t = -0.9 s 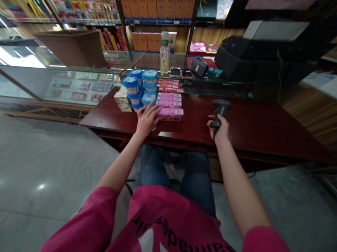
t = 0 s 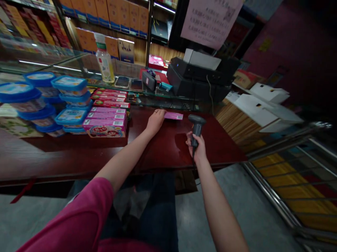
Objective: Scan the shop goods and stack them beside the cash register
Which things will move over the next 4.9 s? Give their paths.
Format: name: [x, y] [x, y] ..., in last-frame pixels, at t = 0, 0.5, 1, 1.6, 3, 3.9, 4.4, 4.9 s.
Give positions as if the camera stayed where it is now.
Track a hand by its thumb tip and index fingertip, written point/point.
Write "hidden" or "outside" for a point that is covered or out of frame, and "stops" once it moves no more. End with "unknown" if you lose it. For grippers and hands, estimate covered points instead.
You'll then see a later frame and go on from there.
black barcode scanner: [196, 128] [190, 127] [216, 127] [218, 127] [206, 128] [150, 127] [162, 137] [167, 150]
pink snack box: [172, 115] [171, 115] [187, 119] [198, 107] stops
pink snack box: [105, 128] [105, 128] [105, 128] [105, 128] [105, 128] [107, 128] [129, 133] [141, 131]
left hand: [163, 117]/[167, 113] [161, 116]/[166, 111] [177, 121]/[181, 114] [190, 107]/[193, 103] [156, 129]/[166, 121] [94, 133]/[93, 117] [111, 139]/[119, 127] [125, 136]/[133, 126]
right hand: [192, 135]/[193, 133] [184, 136]/[188, 135] [210, 130]/[210, 132] [212, 129]/[212, 131] [201, 131]/[201, 132] [147, 134]/[146, 133] [158, 147]/[159, 144] [162, 165]/[164, 160]

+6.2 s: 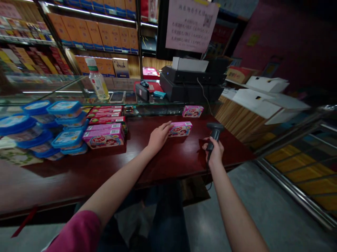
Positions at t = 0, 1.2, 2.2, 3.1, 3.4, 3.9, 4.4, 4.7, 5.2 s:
black barcode scanner: [214, 134] [208, 133] [150, 146] [158, 147] [203, 135] [221, 134] [220, 134] [214, 134] [160, 134]
pink snack box: [180, 130] [195, 111] stops
pink snack box: [104, 138] [104, 138] [120, 140] [123, 143] [152, 139] [198, 120] [198, 116] stops
left hand: [169, 132]/[173, 125] [178, 131]/[182, 117] [104, 149]/[112, 138] [109, 149]/[114, 140] [141, 144]/[144, 133] [187, 124]/[194, 116] [188, 122]/[192, 111] [176, 133]/[184, 121] [97, 142]/[95, 124]
right hand: [209, 137]/[210, 139] [204, 137]/[204, 138] [151, 155]/[151, 152] [159, 156]/[159, 155] [196, 140]/[202, 140] [213, 135]/[219, 135] [213, 135]/[218, 135] [208, 136]/[212, 135] [157, 140]/[159, 139]

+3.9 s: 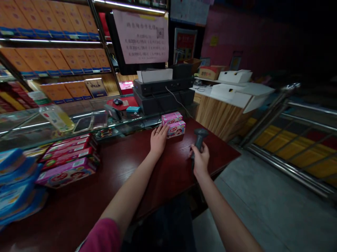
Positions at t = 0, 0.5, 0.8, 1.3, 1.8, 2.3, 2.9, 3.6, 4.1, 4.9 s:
black barcode scanner: [199, 141] [199, 141] [192, 143] [130, 160] [108, 175] [99, 189] [108, 181] [201, 138] [198, 137] [159, 149]
pink snack box: [67, 174] [67, 174] [67, 174] [67, 174] [81, 172] [87, 174] [85, 173] [166, 141] [178, 128] [178, 127]
left hand: [165, 136]/[170, 126] [167, 133]/[169, 120] [154, 150]/[158, 136] [52, 193]/[42, 173] [60, 193]/[67, 173] [66, 189]/[78, 173] [65, 191]/[75, 175] [152, 149]/[158, 140] [168, 135]/[173, 125] [67, 182]/[48, 165]
right hand: [192, 144]/[198, 141] [191, 144]/[198, 142] [186, 147]/[192, 144] [126, 169]/[132, 165] [106, 189]/[111, 180] [96, 210]/[104, 191] [104, 197]/[114, 186] [192, 141]/[199, 138] [191, 141]/[196, 138] [154, 156]/[156, 149]

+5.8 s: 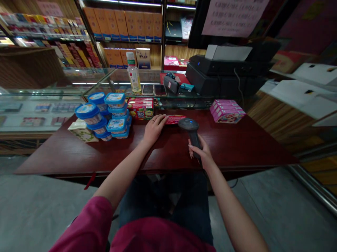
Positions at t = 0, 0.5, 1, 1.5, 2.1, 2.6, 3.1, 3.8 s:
black barcode scanner: [192, 133] [195, 133] [196, 132] [210, 129] [271, 136] [267, 135] [229, 127] [188, 127]
red snack box: [173, 120] [176, 114] [176, 113] [176, 118] [233, 125] [237, 119] stops
red snack box: [141, 111] [141, 111] [141, 111] [141, 111] [141, 111] [141, 111] [141, 111] [159, 114]
left hand: [163, 123]/[168, 116] [166, 117]/[171, 109] [167, 116]/[171, 109] [167, 118]/[170, 114] [219, 128]/[228, 121] [224, 123]/[233, 114] [176, 122]/[184, 110] [152, 122]/[159, 110]
right hand: [188, 144]/[191, 137] [190, 143]/[194, 136] [191, 142]/[195, 136] [203, 138]/[207, 134] [255, 138]/[265, 138] [253, 138]/[263, 137] [219, 136]/[224, 132] [183, 135]/[187, 132]

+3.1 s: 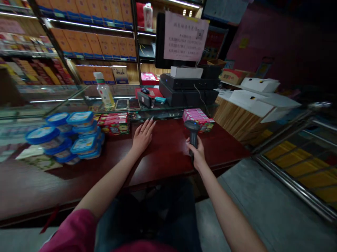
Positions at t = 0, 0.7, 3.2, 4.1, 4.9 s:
black barcode scanner: [193, 134] [159, 138] [227, 142] [151, 133] [158, 136]
red snack box: [113, 127] [133, 128] [207, 128] stops
red snack box: [114, 118] [114, 118] [114, 118] [131, 124] [140, 124]
left hand: [150, 135]/[155, 123] [126, 137]/[132, 125] [178, 134]/[181, 121] [125, 129]/[125, 118] [130, 130]/[131, 121]
right hand: [186, 143]/[191, 138] [155, 146]/[159, 143] [211, 143]/[219, 140] [146, 140]/[151, 137] [152, 144]/[157, 140]

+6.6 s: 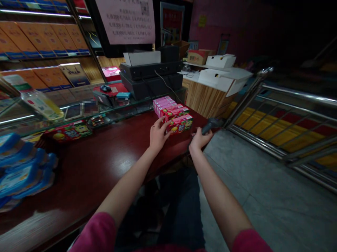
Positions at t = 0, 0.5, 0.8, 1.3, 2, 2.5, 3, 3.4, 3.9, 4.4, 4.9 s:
black barcode scanner: [196, 127] [205, 127] [162, 121] [114, 138] [115, 136] [113, 135] [114, 133] [117, 131] [119, 135] [122, 129] [205, 133]
red snack box: [69, 132] [69, 132] [69, 132] [69, 132] [71, 133] [78, 131] [94, 127] [94, 130] [96, 131] [99, 132] [161, 138]
left hand: [170, 131]/[171, 122] [165, 129]/[160, 114] [105, 136]/[95, 123] [79, 142]/[64, 128] [79, 138]/[56, 129] [77, 136]/[56, 131] [89, 132]/[75, 127] [92, 138]/[83, 133] [85, 141]/[82, 134] [91, 139]/[82, 128] [150, 145]/[150, 136]

